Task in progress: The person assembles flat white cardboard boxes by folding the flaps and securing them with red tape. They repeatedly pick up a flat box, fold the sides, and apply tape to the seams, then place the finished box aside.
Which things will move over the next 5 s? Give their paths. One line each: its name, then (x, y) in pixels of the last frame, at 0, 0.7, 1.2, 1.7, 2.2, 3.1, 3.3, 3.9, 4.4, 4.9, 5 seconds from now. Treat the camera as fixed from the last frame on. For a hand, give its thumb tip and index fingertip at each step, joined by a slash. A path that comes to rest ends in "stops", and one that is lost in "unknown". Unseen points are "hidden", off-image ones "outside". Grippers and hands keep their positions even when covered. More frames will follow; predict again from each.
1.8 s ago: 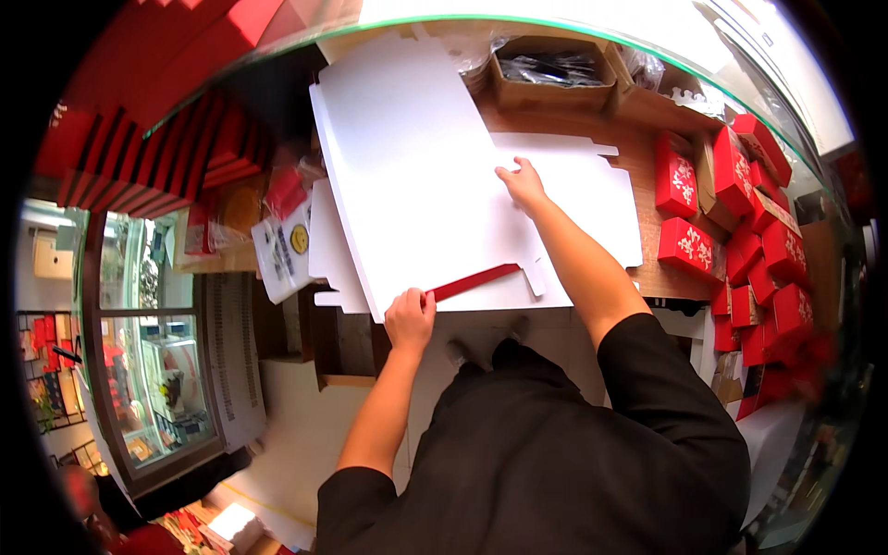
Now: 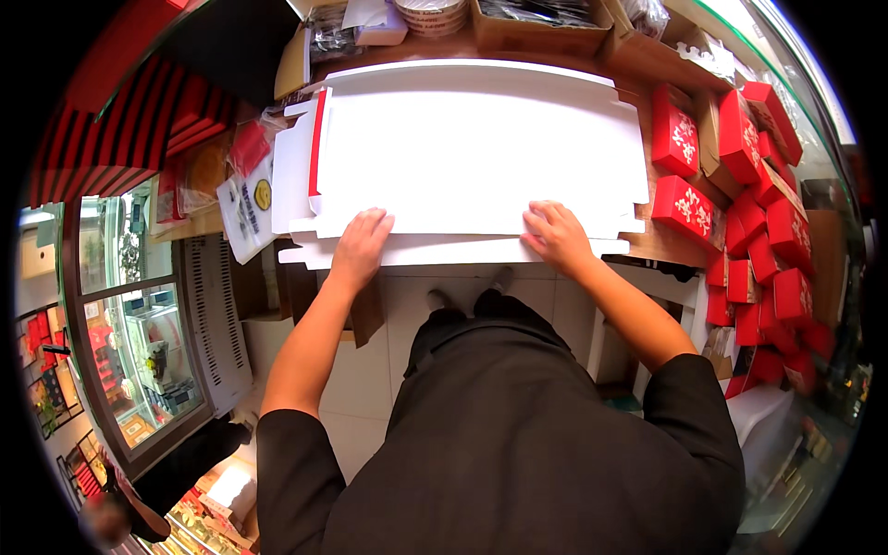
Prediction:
white and red cardboard box blank: (475, 150) (471, 143) (457, 148) (468, 144) (476, 138) (488, 140) (492, 137) (470, 139) (453, 134) stops
left hand: (378, 235)/(390, 216) (399, 235)/(397, 213) (323, 201)/(320, 190) (382, 230)/(386, 217) (383, 203)/(372, 206) (434, 200)/(420, 210) (371, 201)/(360, 213) (365, 208)/(352, 207) (350, 219)/(354, 213) (365, 206)/(357, 204) (366, 207)/(359, 202)
right hand: (532, 233)/(531, 213) (541, 231)/(541, 217) (540, 230)/(539, 217) (542, 231)/(540, 220) (554, 210)/(564, 210) (492, 198)/(501, 207) (588, 198)/(592, 210) (606, 193)/(611, 206) (422, 213)/(419, 205) (431, 209)/(427, 204) (443, 208)/(437, 202)

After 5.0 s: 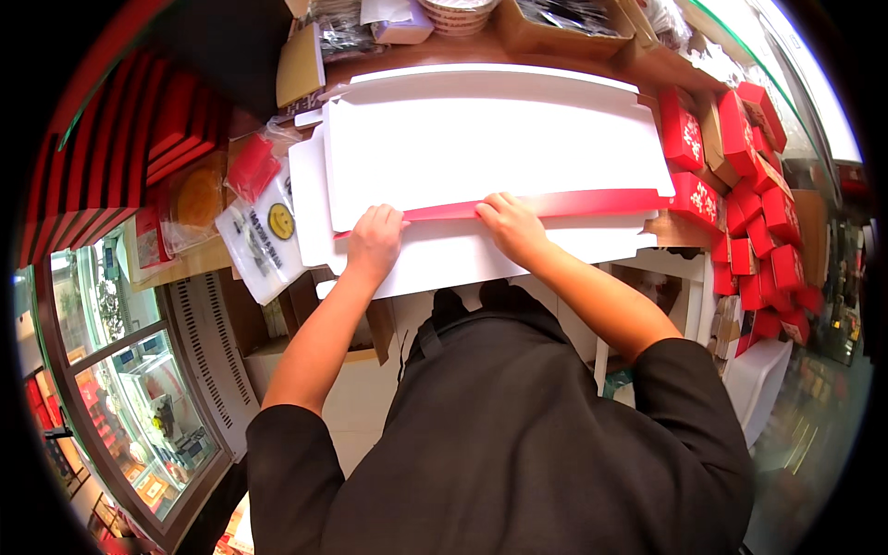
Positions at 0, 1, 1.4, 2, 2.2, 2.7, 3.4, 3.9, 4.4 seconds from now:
white and red cardboard box blank: (491, 140) (532, 149) (541, 142) (519, 142) (512, 144) (500, 145) (506, 144) (522, 148) (521, 147)
left hand: (405, 226)/(398, 222) (517, 217)/(506, 213) (520, 205)/(513, 206) (488, 218)/(473, 213) (409, 232)/(394, 229) (406, 219)/(385, 220) (446, 215)/(436, 197) (450, 211)/(424, 172) unknown
right hand: (490, 222)/(485, 216) (576, 210)/(576, 206) (617, 209)/(625, 207) (574, 203)/(579, 200) (578, 201)/(584, 200) (564, 203)/(571, 201) (542, 202)/(558, 205) (597, 213)/(612, 211) (595, 198)/(614, 172)

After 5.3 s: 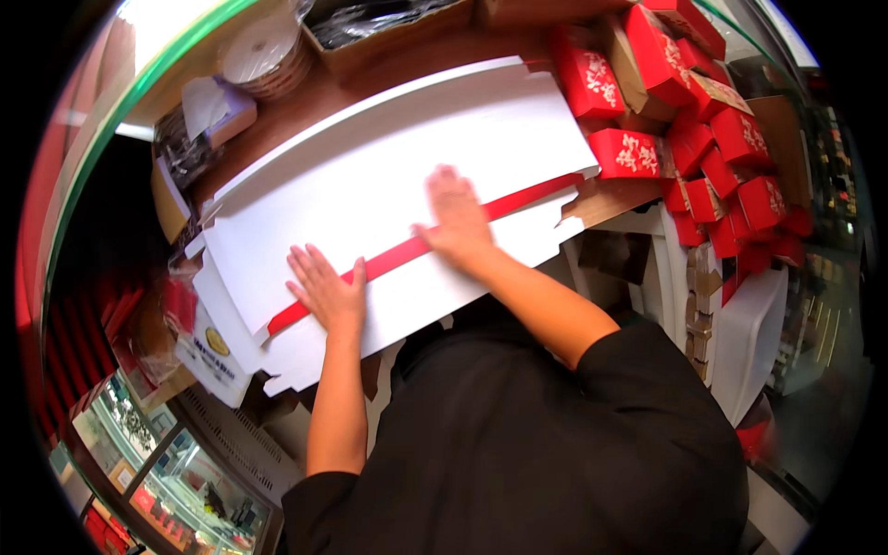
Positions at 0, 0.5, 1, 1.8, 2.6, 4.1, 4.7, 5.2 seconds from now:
white and red cardboard box blank: (395, 178) (394, 181) (382, 183) (366, 132) (324, 236) (294, 209) (293, 202) (296, 202)
left hand: (361, 262)/(305, 246) (342, 277)/(300, 252) (322, 271)/(303, 248) (277, 286)/(246, 269) (419, 333)/(408, 331) (370, 319)/(369, 315) (379, 285)/(372, 288) (362, 283)/(363, 294)
right hand: (420, 226)/(434, 175) (526, 172)/(550, 140) (556, 123)/(579, 107) (588, 213)/(574, 208) (468, 287)/(453, 279) (423, 260)/(416, 255) (395, 260)/(397, 254) (393, 245)/(406, 242)

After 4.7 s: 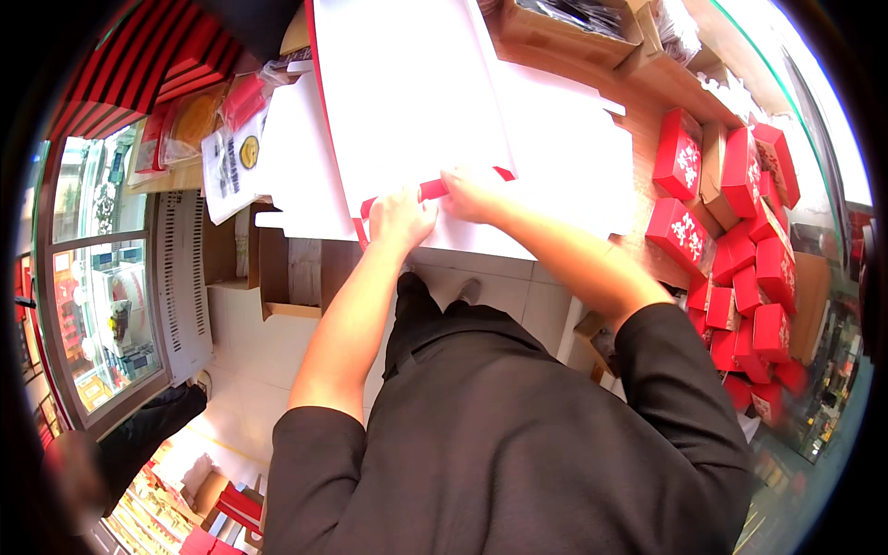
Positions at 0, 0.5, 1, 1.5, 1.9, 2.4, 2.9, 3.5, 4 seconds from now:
white and red cardboard box blank: (408, 86) (408, 90) (405, 78) (412, 82) (395, 88) (373, 88) (387, 90) (383, 94) (379, 91)
left hand: (423, 199)/(414, 199) (410, 190)/(403, 199) (410, 189)/(401, 197) (423, 212)/(424, 183) (365, 234)/(356, 215) (353, 238)/(361, 232) (407, 303)/(413, 293) (316, 252)/(323, 230) (313, 231)/(324, 235)
right hand: (452, 187)/(456, 185) (457, 177)/(468, 183) (454, 175)/(463, 182) (524, 206)/(520, 176) (486, 207)/(476, 187) (460, 217)/(458, 213) (500, 207)/(498, 201) (531, 213)/(526, 202) (525, 211)/(514, 204)

